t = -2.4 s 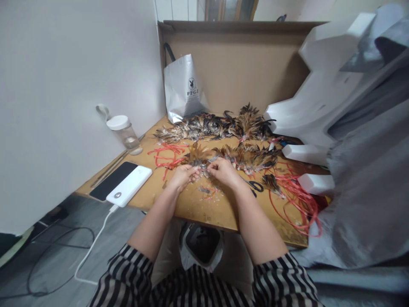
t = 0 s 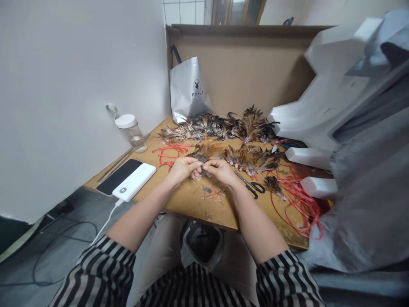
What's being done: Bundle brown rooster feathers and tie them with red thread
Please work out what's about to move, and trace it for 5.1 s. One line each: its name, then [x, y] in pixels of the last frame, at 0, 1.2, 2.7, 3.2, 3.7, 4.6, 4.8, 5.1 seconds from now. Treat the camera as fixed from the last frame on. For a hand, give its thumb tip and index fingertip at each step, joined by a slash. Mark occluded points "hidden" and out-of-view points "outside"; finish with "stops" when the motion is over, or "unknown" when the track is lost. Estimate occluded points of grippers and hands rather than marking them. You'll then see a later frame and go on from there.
bunch of brown rooster feathers: [203, 158] [202, 161] [197, 162] [197, 163] [185, 175] stops
left hand: [204, 164]/[201, 170] [200, 169]/[198, 175] [194, 172]/[194, 176] [194, 174]/[197, 177] [191, 187]/[190, 185] [189, 189]/[188, 189] stops
right hand: [204, 167]/[203, 169] [201, 170]/[201, 174] [198, 170]/[202, 173] [197, 174]/[200, 177] [193, 185]/[194, 188] [192, 188]/[189, 187] stops

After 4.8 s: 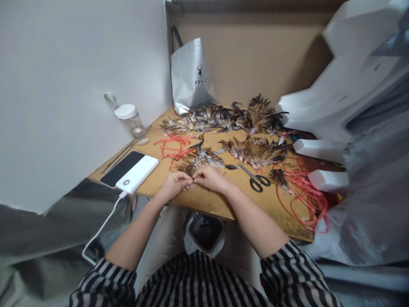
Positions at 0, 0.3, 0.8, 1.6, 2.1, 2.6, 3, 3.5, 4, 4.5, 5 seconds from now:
bunch of brown rooster feathers: [189, 168] [188, 168] [189, 169] [189, 170] [191, 176] [189, 176] [190, 179] [188, 179] [189, 178] [193, 165] [204, 142]
left hand: [194, 182]/[191, 182] [194, 182]/[191, 183] [193, 180]/[191, 181] [194, 184]/[192, 182] [188, 181]/[193, 180] [186, 182]/[189, 181] [185, 182]/[188, 183] [179, 185]/[181, 187] [188, 184]/[184, 182] [191, 179]/[189, 173] [196, 146]/[196, 145]
right hand: [196, 180]/[194, 180] [196, 179]/[194, 178] [198, 177]/[197, 181] [195, 178]/[190, 177] [193, 179]/[190, 179] [192, 179]/[188, 180] [195, 178]/[192, 180] [195, 180]/[192, 182] [193, 177]/[191, 179] [195, 170]/[195, 172] [212, 150]/[211, 152]

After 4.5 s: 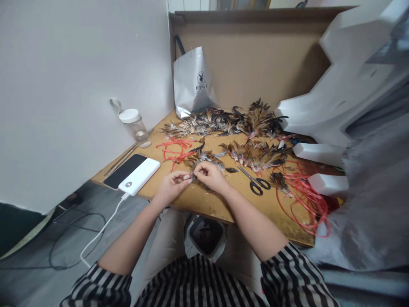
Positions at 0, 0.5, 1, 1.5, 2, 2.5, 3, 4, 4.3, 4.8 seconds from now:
bunch of brown rooster feathers: [194, 168] [204, 145] [225, 143] [216, 144] [219, 143] [221, 145] [220, 145] [219, 146] stops
left hand: [192, 181]/[190, 175] [197, 150]/[197, 148] [219, 153]/[218, 151] [215, 154]/[212, 153] [216, 154]/[215, 154] [220, 156]/[219, 157] [219, 156]/[219, 157] [217, 154]/[214, 153] [214, 155]/[213, 156] [214, 155]/[212, 155]
right hand: [196, 173]/[196, 175] [212, 153]/[211, 155] [222, 149]/[224, 151] [217, 152]/[219, 155] [220, 150]/[221, 152] [222, 151]/[222, 152] [222, 151]/[222, 153] [218, 154]/[220, 156] stops

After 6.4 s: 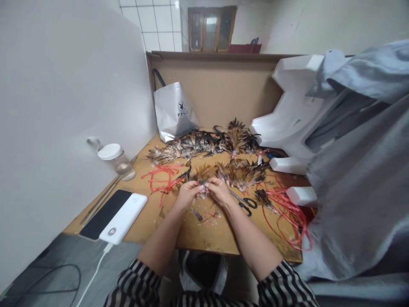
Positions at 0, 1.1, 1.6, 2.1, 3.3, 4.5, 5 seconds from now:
bunch of brown rooster feathers: [202, 176] [200, 175] [203, 175] [221, 170] [224, 172] hidden hidden
bunch of brown rooster feathers with gray down: hidden hidden hidden [203, 186] [203, 186] [203, 186] [197, 179]
left hand: [203, 187]/[202, 187] [200, 183]/[198, 184] [198, 182]/[198, 183] [194, 180]/[194, 180] [199, 185]/[199, 184] [205, 192]/[206, 193] [205, 195]/[207, 198]
right hand: [205, 184]/[207, 187] [202, 184]/[206, 185] [205, 183]/[208, 185] [225, 174]/[224, 177] [228, 178]/[226, 180] [206, 176]/[210, 176] [206, 176]/[207, 177]

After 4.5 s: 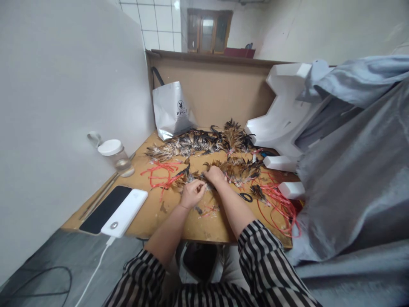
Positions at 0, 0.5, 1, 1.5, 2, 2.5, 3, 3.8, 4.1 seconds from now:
bunch of brown rooster feathers with gray down: [201, 177] [199, 173] [203, 172] [196, 173] [202, 176] [209, 171] [204, 172] [203, 172] [201, 172]
left hand: [205, 187]/[207, 188] [205, 190]/[207, 192] [205, 189]/[207, 188] [206, 190]/[207, 190] [205, 190]/[207, 190] [204, 183]/[204, 181] [204, 182]/[201, 178] stops
right hand: [205, 172]/[209, 173] [205, 172]/[205, 174] [208, 173]/[207, 174] [202, 170]/[204, 170] [211, 178]/[211, 180] [206, 174]/[210, 178] [205, 174]/[207, 177] stops

